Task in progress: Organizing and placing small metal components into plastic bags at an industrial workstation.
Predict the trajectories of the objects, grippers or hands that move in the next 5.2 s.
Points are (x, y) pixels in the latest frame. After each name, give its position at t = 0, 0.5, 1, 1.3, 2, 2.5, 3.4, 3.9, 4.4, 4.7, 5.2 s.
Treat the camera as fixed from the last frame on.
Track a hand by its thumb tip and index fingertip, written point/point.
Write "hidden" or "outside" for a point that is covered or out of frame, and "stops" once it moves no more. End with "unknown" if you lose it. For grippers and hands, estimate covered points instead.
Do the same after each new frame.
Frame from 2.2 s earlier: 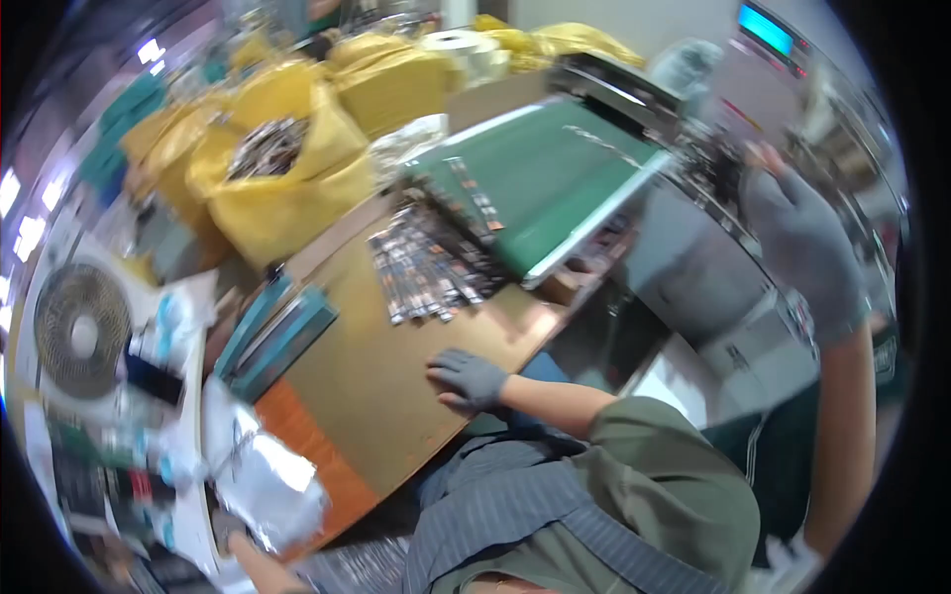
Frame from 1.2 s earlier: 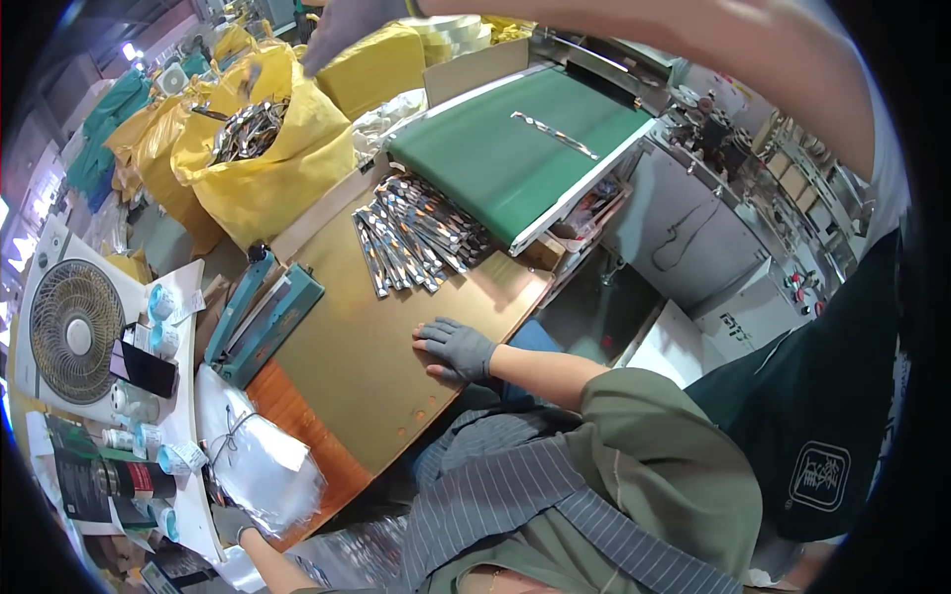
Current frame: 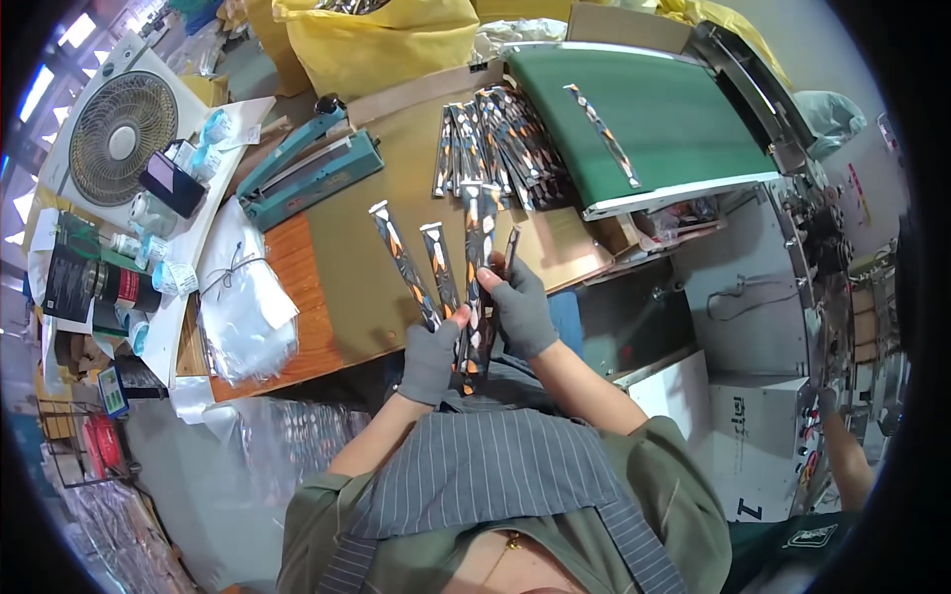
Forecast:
bundle of wrapped chopsticks: (498, 146) (498, 146) (498, 146) (498, 146) (463, 175) (418, 188) (409, 334) (407, 346) (419, 338) (433, 342) (419, 348)
handful of wrapped chopsticks: (453, 282) (446, 288) (402, 259) (423, 175) (419, 202) hidden hidden hidden hidden hidden hidden
left hand: (463, 314)/(467, 319) (447, 303)/(443, 320) (419, 282)/(432, 293) (431, 181)/(438, 200) (418, 165)/(422, 191) (421, 188)/(419, 186) (395, 301)/(413, 283) (406, 325)/(380, 326) (373, 286)/(371, 295) (349, 271)/(360, 269) (369, 269)/(360, 245)
right hand: (486, 271)/(483, 259) (460, 286)/(453, 289) (430, 289)/(428, 272) (451, 157)/(459, 141) (503, 124)/(537, 126) (416, 177)/(419, 175) (360, 266)/(347, 273) (374, 257)/(362, 277) (392, 261)/(373, 262) (403, 261)/(391, 267) (385, 266)/(364, 256)

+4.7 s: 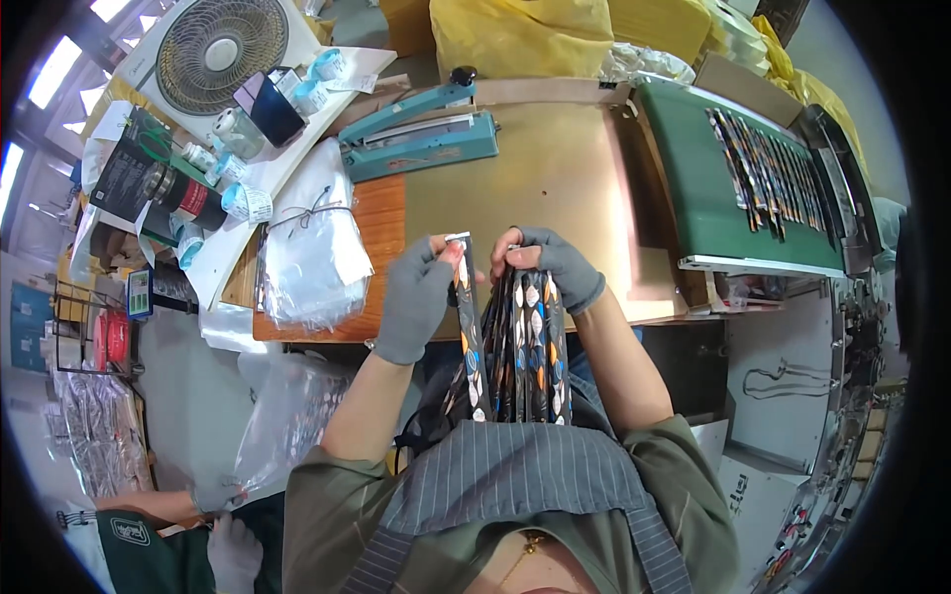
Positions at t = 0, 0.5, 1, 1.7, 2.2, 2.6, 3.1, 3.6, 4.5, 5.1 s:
bundle of wrapped chopsticks: (525, 345) (512, 347) (510, 345) (524, 353) (516, 350) (502, 191) (510, 225) (490, 198) (439, 209) (431, 207)
clear plastic bag: hidden hidden (318, 254) (441, 238) (513, 336) (502, 194) (512, 218) (491, 202) (439, 206) (431, 204)
left hand: (459, 250)/(469, 251) (480, 254)/(475, 227) (333, 263)/(320, 256) (408, 200)/(415, 221) (509, 417)/(494, 409) (444, 192)/(435, 214) (446, 164)/(454, 161) (456, 173)/(472, 166) (423, 184)/(420, 185) (416, 185)/(413, 188)
right hand: (513, 255)/(497, 258) (498, 257)/(473, 238) (511, 258)/(499, 251) (521, 272)/(487, 233) (542, 371)/(519, 357) (578, 173)/(577, 164) (594, 166)/(588, 167) (504, 197)/(514, 145) (468, 100)/(479, 96) (456, 99)/(485, 86)

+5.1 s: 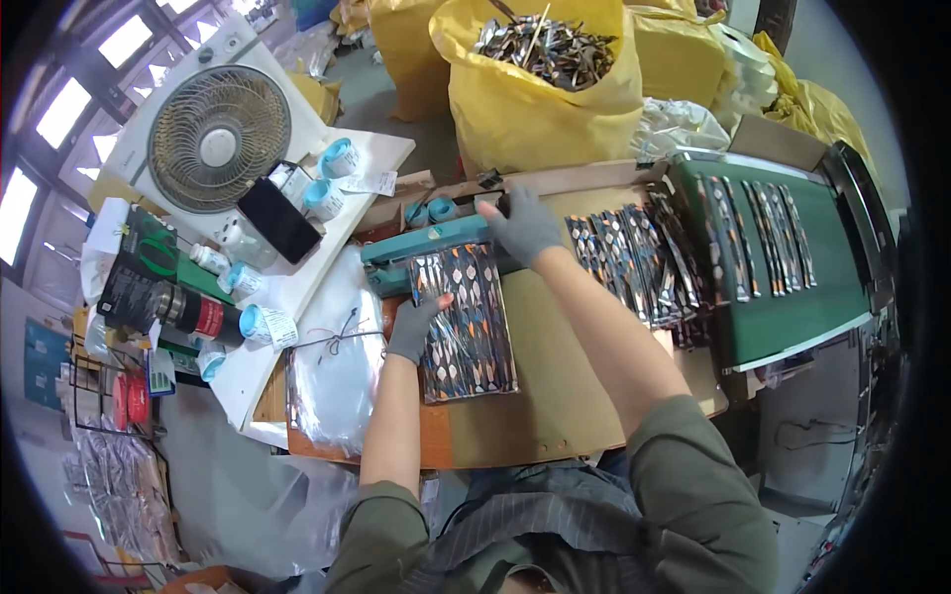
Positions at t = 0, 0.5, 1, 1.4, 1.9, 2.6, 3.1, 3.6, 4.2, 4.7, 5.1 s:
bundle of wrapped chopsticks: (464, 322) (438, 358) stops
clear plastic bag: (464, 319) (437, 355) stops
bundle of wrapped chopsticks: (639, 260) (639, 260) (639, 260) (639, 260) (603, 286) (580, 335) (593, 390) (581, 486) (589, 473) (664, 353) (611, 408)
clear plastic bag: hidden (345, 367) (449, 444) (561, 477) (484, 318) (525, 311) (525, 311) (515, 358) (573, 448) (634, 318) (605, 369)
left hand: (446, 299)/(442, 297) (358, 371)/(343, 369) (459, 409)/(467, 412) (486, 448)/(520, 452) (540, 292)/(515, 276) (567, 294)/(563, 284) (586, 406)/(582, 341) (556, 364)/(544, 335) (570, 434)/(567, 401) (575, 292)/(560, 264) (558, 323)/(565, 307)
right hand: (486, 207)/(514, 184) (571, 430)/(582, 397) (550, 431)/(531, 401) (562, 378)/(568, 350) (615, 261)/(640, 247) (572, 288)/(559, 301) (569, 406)/(586, 323) (547, 415)/(518, 371) (575, 471)/(581, 463) (709, 292)/(716, 286) (683, 318)/(689, 294)

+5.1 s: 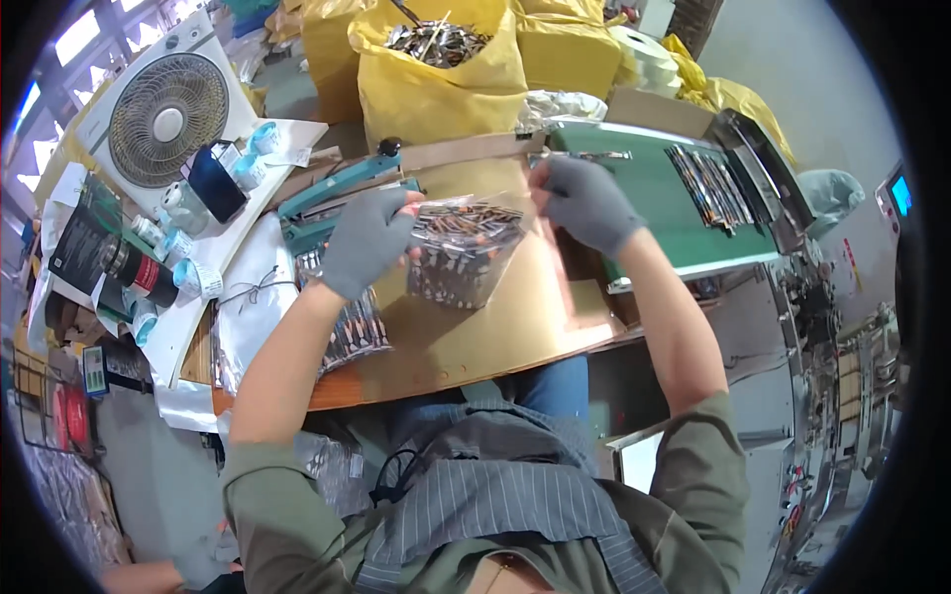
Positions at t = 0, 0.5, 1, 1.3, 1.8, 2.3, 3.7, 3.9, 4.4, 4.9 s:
teal heat sealer: (334, 196) (334, 196) (345, 198) (341, 210) (360, 202) stops
bundle of wrapped chopsticks: (461, 255) (396, 260) (379, 256) (372, 251) (340, 293) (350, 290) hidden hidden hidden hidden
clear plastic bag: (464, 249) (400, 259) (381, 257) (374, 253) (339, 290) (350, 287) hidden hidden hidden hidden
few patterned chopstick wrappers: (591, 156) (591, 156) (591, 156) (591, 156) (505, 196) (461, 261) (561, 290) (571, 303) (635, 324) (661, 349)
bare wooden chopsticks: hidden hidden hidden hidden hidden hidden (551, 288) (621, 215) (622, 252) (621, 295)
left hand: (416, 206)/(426, 204) (406, 267)/(387, 246) (366, 233)/(358, 239) (360, 233)/(352, 238) (298, 254)/(277, 245) (465, 308)/(471, 325) (496, 337)/(513, 374) (499, 349)/(511, 383) (520, 354)/(525, 380) (536, 365)/(541, 399)
right hand: (531, 210)/(538, 197) (418, 194)/(433, 199) (386, 155)/(399, 149) (390, 169)/(399, 171) (506, 211)/(522, 208) (532, 235)/(532, 201) (569, 271)/(550, 280) (679, 192)/(665, 185) (608, 253)/(594, 278) (626, 298)/(609, 307)

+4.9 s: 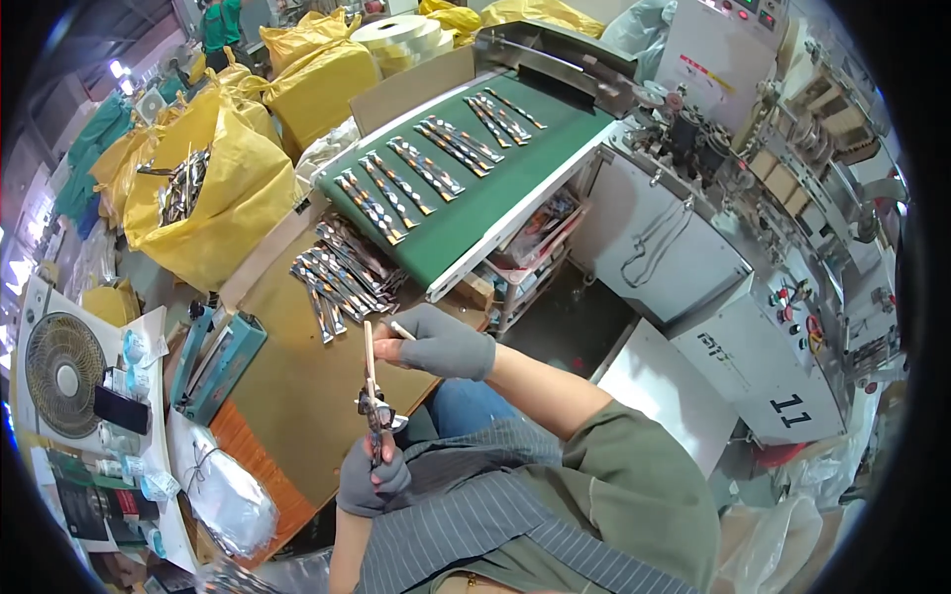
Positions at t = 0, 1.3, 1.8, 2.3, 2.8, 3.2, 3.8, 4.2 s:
few patterned chopstick wrappers: (377, 411) (305, 333) (293, 314) (279, 383) (281, 397) (297, 410) (284, 406) (317, 400)
bare wooden chopsticks: (379, 345) (499, 183) (364, 275) (344, 321) (406, 208) (365, 277) (348, 253) (386, 258)
left hand: (367, 433)/(385, 458) (352, 379)/(357, 387) (338, 340)/(347, 339) (333, 394)/(345, 396) (332, 403)/(334, 401) (347, 418)/(366, 422) (340, 415)/(364, 425) (360, 410)/(384, 426)
right hand: (379, 347)/(379, 358) (439, 177)/(451, 175) (350, 298)/(357, 298) (345, 335)/(348, 344) (380, 165)/(368, 177) (335, 297)/(352, 314) (326, 297)/(336, 305) (357, 276)/(351, 274)

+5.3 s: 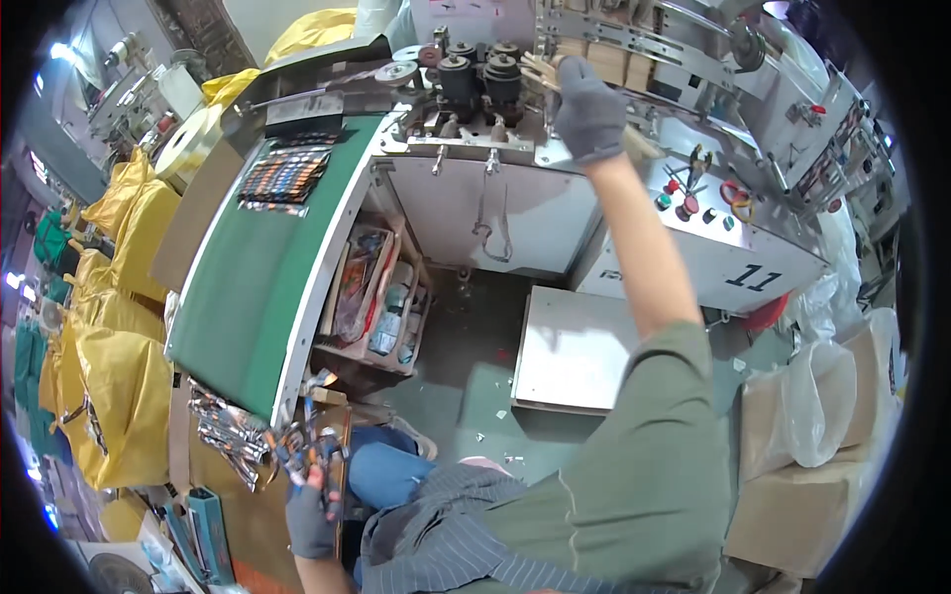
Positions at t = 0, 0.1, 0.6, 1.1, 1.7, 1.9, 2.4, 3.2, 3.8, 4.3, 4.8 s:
few patterned chopstick wrappers: (308, 438) (298, 449) (206, 502) (91, 419) hidden hidden hidden hidden hidden hidden hidden
bundle of wrapped chopsticks: (230, 431) (230, 431) (230, 431) (230, 431) (263, 411) (261, 418) (264, 422) (210, 498) (301, 567) (315, 551) (321, 552)
left hand: (311, 466)/(328, 468) (299, 472)/(315, 473) (207, 508)/(224, 502) (111, 438)/(112, 436) (204, 411)/(206, 413) (214, 396)/(216, 396) (110, 407)/(111, 416) (221, 527)/(198, 513) (283, 580)/(269, 560) outside outside
right hand: (555, 88)/(557, 73) (575, 107)/(567, 90) (577, 146)/(603, 118) (309, 397)/(289, 358) (232, 406)/(238, 354) (234, 407)/(233, 348) (240, 407)/(243, 360) (220, 513)/(208, 498) (249, 589)/(242, 580) (255, 549)/(263, 550) (252, 552)/(258, 554)

